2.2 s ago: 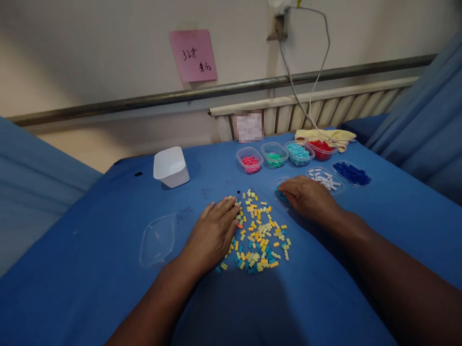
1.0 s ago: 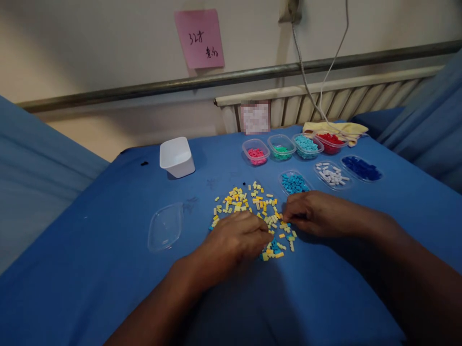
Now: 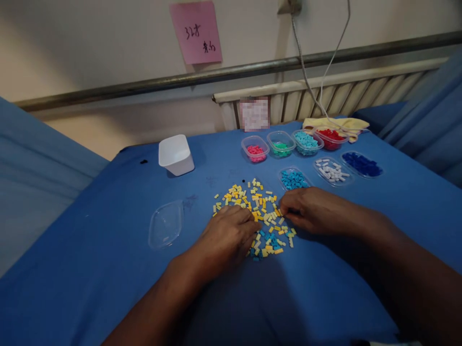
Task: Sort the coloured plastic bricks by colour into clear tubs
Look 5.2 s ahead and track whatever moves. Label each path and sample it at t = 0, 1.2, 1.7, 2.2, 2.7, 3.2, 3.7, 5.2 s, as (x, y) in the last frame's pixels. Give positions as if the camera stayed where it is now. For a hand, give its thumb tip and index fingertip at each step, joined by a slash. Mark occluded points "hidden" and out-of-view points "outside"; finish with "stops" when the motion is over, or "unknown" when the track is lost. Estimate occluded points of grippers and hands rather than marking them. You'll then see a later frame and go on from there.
left hand: (256, 233)/(261, 233) (262, 236)/(258, 244) (250, 239)/(260, 236) (250, 238)/(257, 237) (253, 237)/(254, 238) (253, 239)/(253, 239) (250, 235)/(255, 232) (264, 227)/(261, 229)
right hand: (289, 216)/(289, 221) (278, 243)/(282, 249) (274, 241)/(269, 239) (276, 243)/(276, 247) (278, 250)/(276, 248) (275, 251)/(276, 251) (274, 244)/(272, 248) (286, 225)/(284, 224)

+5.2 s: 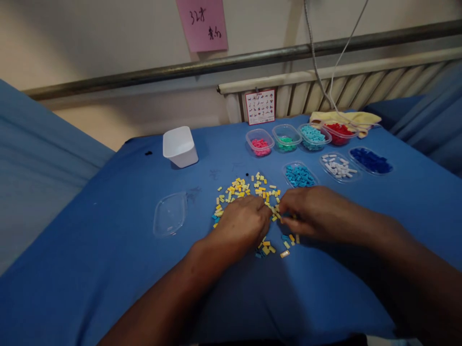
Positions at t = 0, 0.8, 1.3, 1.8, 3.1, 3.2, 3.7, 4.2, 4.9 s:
handful of teal-blue bricks: hidden hidden hidden hidden (254, 205) (254, 204) (256, 207) (266, 210) (262, 202)
left hand: (266, 220)/(263, 222) (270, 226)/(270, 221) (262, 227)/(264, 230) (258, 228)/(266, 227) (255, 209)/(254, 201) (256, 210)/(254, 201) (257, 212)/(256, 203) (272, 215)/(265, 205) (271, 207)/(271, 188)
right hand: (288, 218)/(286, 217) (303, 231)/(302, 244) (310, 229)/(311, 236) (301, 231)/(304, 242) (291, 243)/(296, 256) (292, 243)/(296, 257) (295, 242)/(294, 251) (277, 209)/(269, 209) (267, 204)/(260, 210)

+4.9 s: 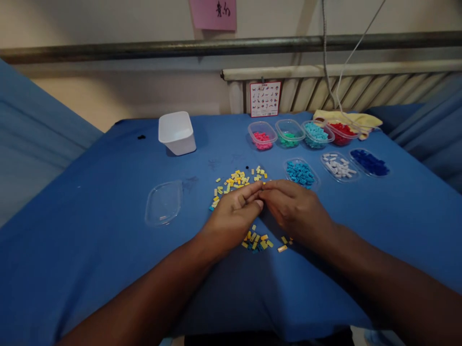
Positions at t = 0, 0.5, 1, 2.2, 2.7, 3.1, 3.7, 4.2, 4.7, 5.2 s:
handful of teal-blue bricks: (261, 196) (280, 182) (302, 163) hidden hidden hidden hidden hidden hidden hidden
left hand: (271, 201)/(271, 183) (279, 210)/(275, 176) (255, 186)/(254, 175) (226, 211)/(230, 215) (228, 218)/(235, 222) (233, 223)/(230, 231) (236, 223)/(241, 228) (231, 220)/(238, 225) (235, 220)/(241, 218) (243, 208)/(242, 205)
right hand: (267, 198)/(259, 203) (285, 181)/(277, 179) (304, 164)/(297, 159) (273, 207)/(268, 206) (269, 228)/(258, 230) unknown

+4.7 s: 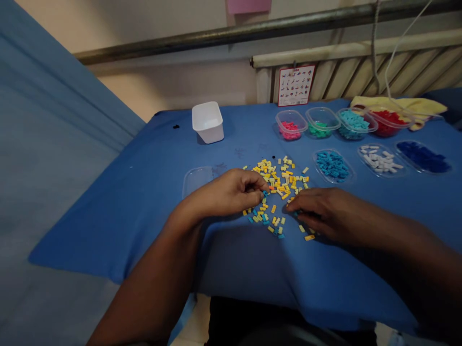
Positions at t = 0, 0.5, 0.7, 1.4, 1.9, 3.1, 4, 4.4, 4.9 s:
handful of teal-blue bricks: (264, 193) (266, 186) (280, 189) (339, 155) (333, 160) hidden hidden hidden hidden
left hand: (263, 200)/(267, 200) (270, 190)/(268, 188) (285, 192)/(282, 191) (273, 172)/(273, 165) (236, 193)/(242, 194) (232, 197)/(243, 194) (242, 197)/(248, 200) (246, 194)/(251, 200) (267, 191)/(268, 189)

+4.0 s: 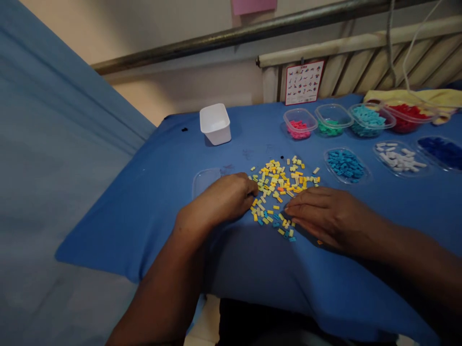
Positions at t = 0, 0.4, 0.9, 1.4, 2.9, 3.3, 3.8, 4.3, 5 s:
handful of teal-blue bricks: hidden hidden (274, 189) (293, 187) (340, 150) (340, 154) hidden hidden hidden
handful of teal-blue bricks: hidden hidden hidden hidden hidden hidden (264, 215) (264, 215) (281, 203)
left hand: (250, 197)/(257, 201) (254, 195)/(260, 200) (277, 192)/(277, 189) (295, 186)/(300, 184) (302, 182)/(298, 168) (292, 175)/(289, 165) (266, 192)/(268, 194) (258, 223)/(261, 220) (269, 220)/(272, 231)
right hand: (294, 221)/(286, 221) (276, 228)/(278, 230) (291, 202)/(284, 199) (294, 191)/(289, 185) (342, 150)/(334, 145) (346, 156)/(338, 151) (345, 165)/(337, 165) (292, 242)/(288, 239) (293, 243)/(301, 254)

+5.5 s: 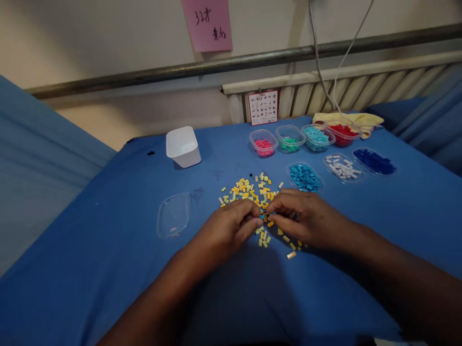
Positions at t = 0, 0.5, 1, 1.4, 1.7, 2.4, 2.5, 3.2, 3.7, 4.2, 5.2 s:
clear lid holding teal-blue bricks: (305, 177) (305, 177) (305, 177) (305, 177) (305, 177) (305, 177) (305, 177) (305, 177) (305, 177) (302, 173) (316, 167)
handful of teal-blue bricks: (263, 217) (261, 207) (262, 204) (264, 204) (265, 207) (261, 207) (261, 207) (303, 169) hidden hidden hidden
left hand: (265, 223)/(259, 228) (268, 209)/(266, 204) (265, 205)/(259, 202) (263, 203)/(261, 204) (262, 202)/(257, 205) (262, 202)/(256, 205) (262, 202)/(256, 204) (271, 227)/(282, 221) (274, 232)/(284, 227) (274, 235)/(286, 230) (276, 234)/(286, 231)
right hand: (272, 218)/(269, 221) (264, 212)/(262, 214) (263, 210)/(257, 209) (264, 208)/(253, 204) (259, 213)/(259, 208) (261, 209)/(253, 207) (261, 210)/(252, 208) (308, 173)/(299, 170) (310, 182)/(299, 179) (311, 175)/(316, 169) (308, 176)/(330, 172)

